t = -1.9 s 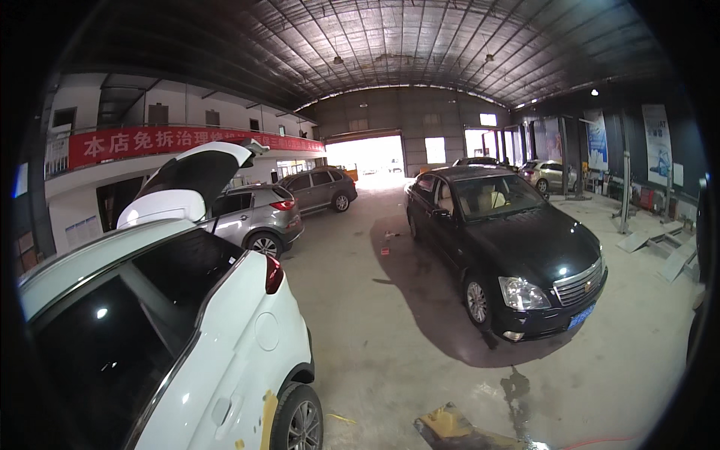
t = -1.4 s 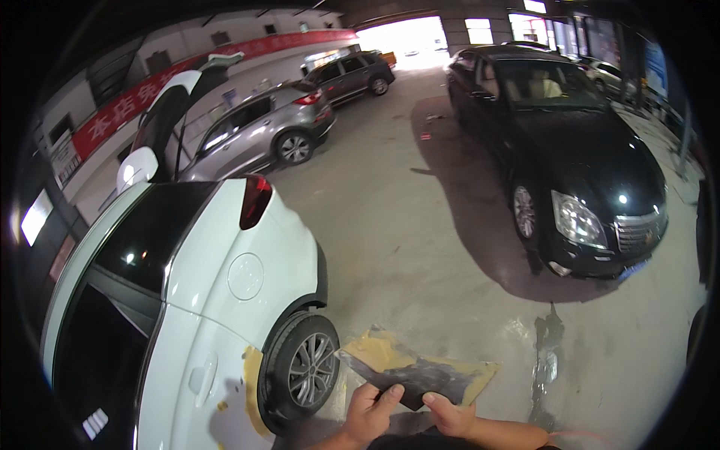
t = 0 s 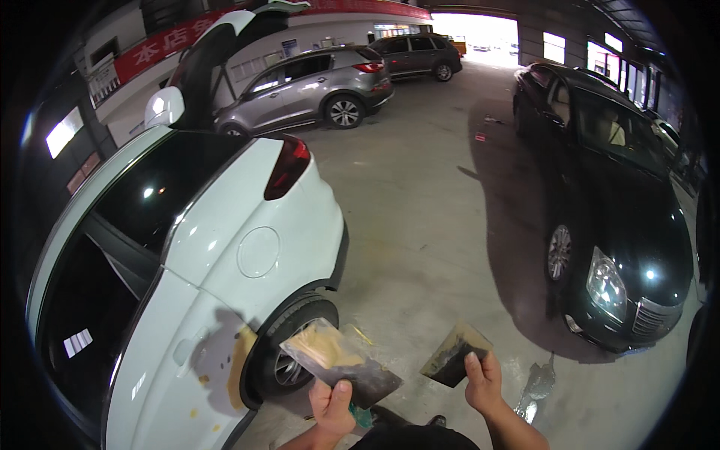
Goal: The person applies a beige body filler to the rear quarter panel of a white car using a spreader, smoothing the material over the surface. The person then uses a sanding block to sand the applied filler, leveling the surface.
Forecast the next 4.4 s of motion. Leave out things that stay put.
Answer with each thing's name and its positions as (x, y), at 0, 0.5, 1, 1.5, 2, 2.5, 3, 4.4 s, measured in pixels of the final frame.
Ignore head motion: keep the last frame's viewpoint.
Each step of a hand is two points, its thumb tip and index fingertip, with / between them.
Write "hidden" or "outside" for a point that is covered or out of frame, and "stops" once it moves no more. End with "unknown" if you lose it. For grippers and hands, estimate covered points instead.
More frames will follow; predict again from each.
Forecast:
metal putty blade loaded with beige filler: (341, 361) (349, 360) (388, 386) (387, 381) (379, 392) (369, 376) (364, 368) (307, 390)
wide dark metal spreader: (456, 355) (416, 385) (444, 419) (451, 399) (458, 373) (425, 404) (472, 373) (367, 379)
left hand: (344, 381)/(351, 365) (352, 375)/(358, 363) (376, 397)/(367, 404) (375, 396)/(387, 385) (368, 411)/(366, 411) (361, 391)/(354, 394) (356, 377)/(365, 373) (305, 404)/(306, 407)
right hand: (464, 359)/(459, 349) (430, 389)/(419, 379) (420, 403)/(406, 404) (417, 389)/(411, 387) (441, 384)/(470, 357) (421, 408)/(447, 392) (473, 364)/(481, 365) (375, 393)/(363, 392)

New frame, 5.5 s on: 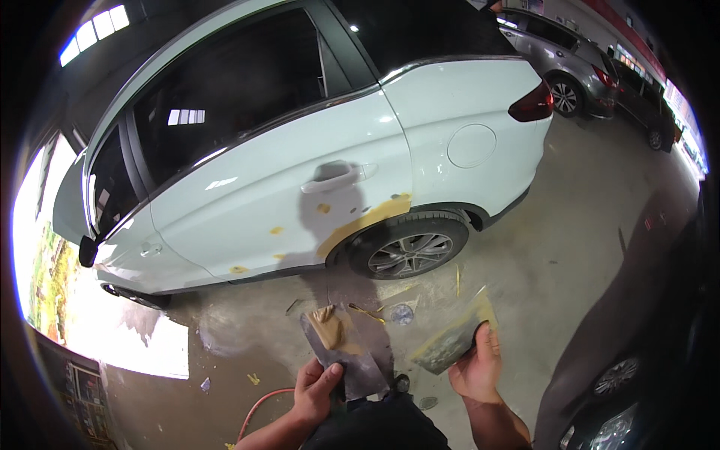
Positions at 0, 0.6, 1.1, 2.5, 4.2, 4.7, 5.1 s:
metal putty blade loaded with beige filler: (343, 351) (328, 370) (305, 329) (304, 305) (335, 285) (327, 285) (321, 284)
wide dark metal spreader: (456, 335) (386, 347) (321, 314) (356, 297) (346, 287) stops
left hand: (337, 364)/(348, 356) (316, 386)/(327, 380) (285, 334)/(297, 333) (309, 315)/(306, 306) (330, 301)/(334, 296) (320, 305)/(321, 298) (323, 304)/(328, 297)
right hand: (487, 326)/(471, 309) (386, 326)/(371, 329) (318, 310)/(314, 318) (359, 293)/(357, 294) (344, 297)/(338, 294) (348, 290)/(346, 289) (348, 290)/(344, 286)

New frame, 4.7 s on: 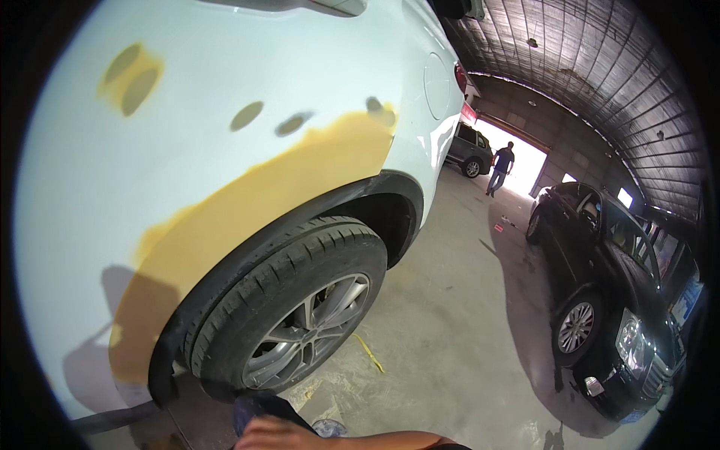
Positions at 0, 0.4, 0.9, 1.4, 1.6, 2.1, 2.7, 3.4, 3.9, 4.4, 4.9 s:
wide dark metal spreader: (234, 446) (231, 441) (218, 426) (121, 346) (220, 178) (139, 404) (444, 135) (147, 298) (194, 314) (173, 310) (176, 305)
right hand: outside (240, 446)/(224, 438) (250, 444)/(210, 432) (154, 377)/(123, 368) (202, 71)/(198, 96) (144, 395)/(118, 384) (472, 151)/(444, 139) (176, 339)/(144, 331) (214, 345)/(179, 343) (203, 343)/(164, 342) (197, 331)/(159, 334)

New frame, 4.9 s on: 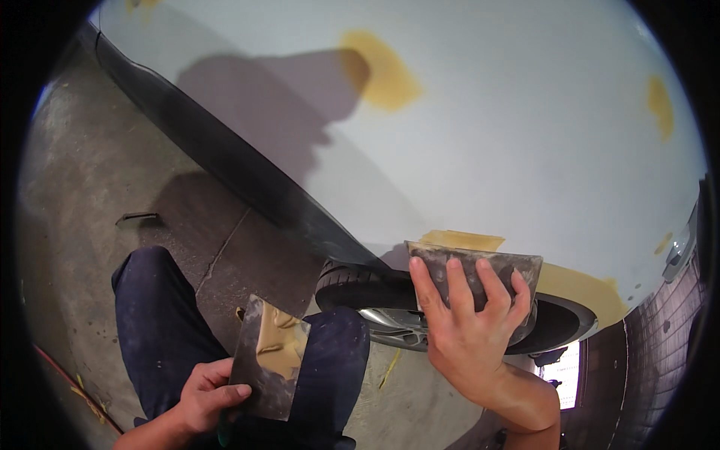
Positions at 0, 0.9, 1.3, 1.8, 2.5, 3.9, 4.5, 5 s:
metal putty blade loaded with beige filler: (269, 358) (270, 357) (270, 360) (273, 360) (270, 361) (266, 362) (356, 369) (363, 358)
wide dark metal spreader: (474, 281) (475, 276) (466, 292) (499, 275) (467, 299) (472, 304) (460, 377) (393, 393)
left hand: (247, 388)/(261, 384) (249, 390)/(264, 384) (250, 391)/(265, 384) (252, 390)/(267, 383) (248, 391)/(262, 384) (239, 393)/(256, 384) (333, 422)/(343, 402) (326, 425)/(345, 410)
right hand: (448, 301)/(426, 265) (454, 298)/(430, 264) (448, 311)/(427, 282) (472, 295)/(455, 265) (445, 311)/(425, 287) (448, 314)/(431, 291) (464, 400)/(472, 376) (384, 420)/(379, 418)

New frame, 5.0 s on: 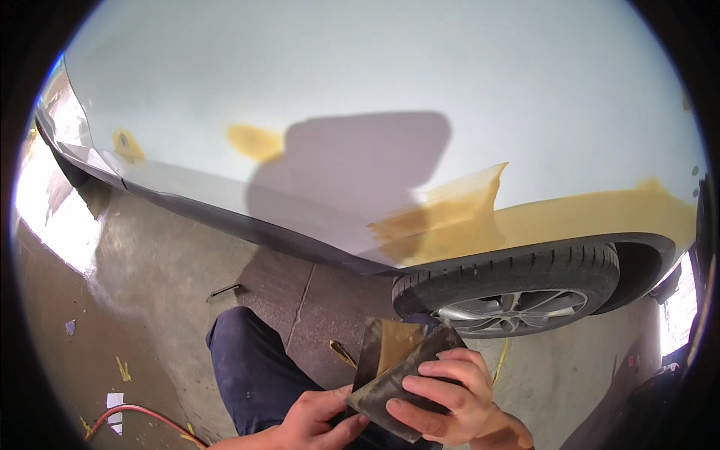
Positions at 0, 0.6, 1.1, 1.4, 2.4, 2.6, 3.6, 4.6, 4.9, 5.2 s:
metal putty blade loaded with beige filler: (390, 354) (378, 379) (332, 374) (329, 366) (336, 379) (341, 382) (345, 380) (337, 373) (342, 375) (347, 370)
wide dark metal spreader: (407, 382) (480, 373) (564, 211) (529, 201) (606, 255) (590, 183) (640, 244) (569, 266) (643, 258) (634, 162)
left hand: (360, 417)/(376, 403) (350, 424)/(369, 414) (306, 414)/(329, 400) (301, 407)/(325, 395) (315, 415)/(333, 403) (320, 418)/(342, 406) (323, 418)/(346, 403) (319, 409)/(338, 395) (322, 413)/(346, 393) (326, 410)/(349, 391)
right hand: (407, 410)/(385, 405) (476, 377)/(468, 367) (558, 259)/(514, 207) (521, 244)/(474, 202) (590, 302)/(564, 254) (589, 231)/(545, 169) (623, 286)/(611, 238) (554, 292)/(532, 269) (632, 291)/(624, 250) (632, 206)/(607, 142)

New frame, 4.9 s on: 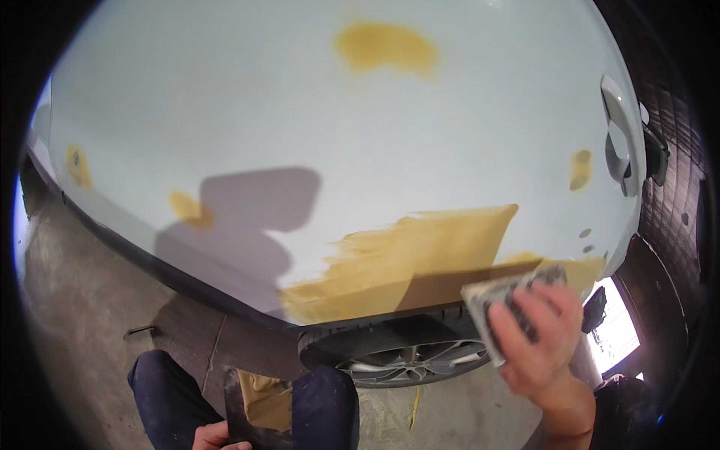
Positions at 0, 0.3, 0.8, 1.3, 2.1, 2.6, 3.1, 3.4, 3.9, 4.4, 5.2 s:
metal putty blade loaded with beige filler: (260, 414) (263, 409) (269, 411) (277, 407) (281, 405) (294, 402) (293, 400) (300, 406) (312, 399) (312, 400) (320, 394)
wide dark metal spreader: (515, 312) (502, 243) (457, 315) (552, 257) (482, 318) (550, 236) (484, 305) (513, 320) (553, 234) (495, 308) (570, 236)
left hand: (248, 447)/(265, 430) (250, 444)/(268, 428) (254, 447)/(274, 433) (262, 448)/(281, 432) (266, 446)/(284, 433) (278, 446)/(296, 433) (276, 442)/(294, 430) (286, 447)/(303, 435) (294, 445)/(310, 432) (296, 445)/(311, 432) (305, 443)/(320, 434)
right hand: (509, 337)/(492, 308) (501, 274)/(473, 231) (448, 340)/(424, 319) (551, 281)/(540, 243) (472, 342)/(451, 323) (550, 262)/(541, 220) (478, 332)/(455, 312) (506, 345)/(495, 323) (552, 264)/(544, 223) (490, 333)/(472, 316) (570, 265)/(567, 225)

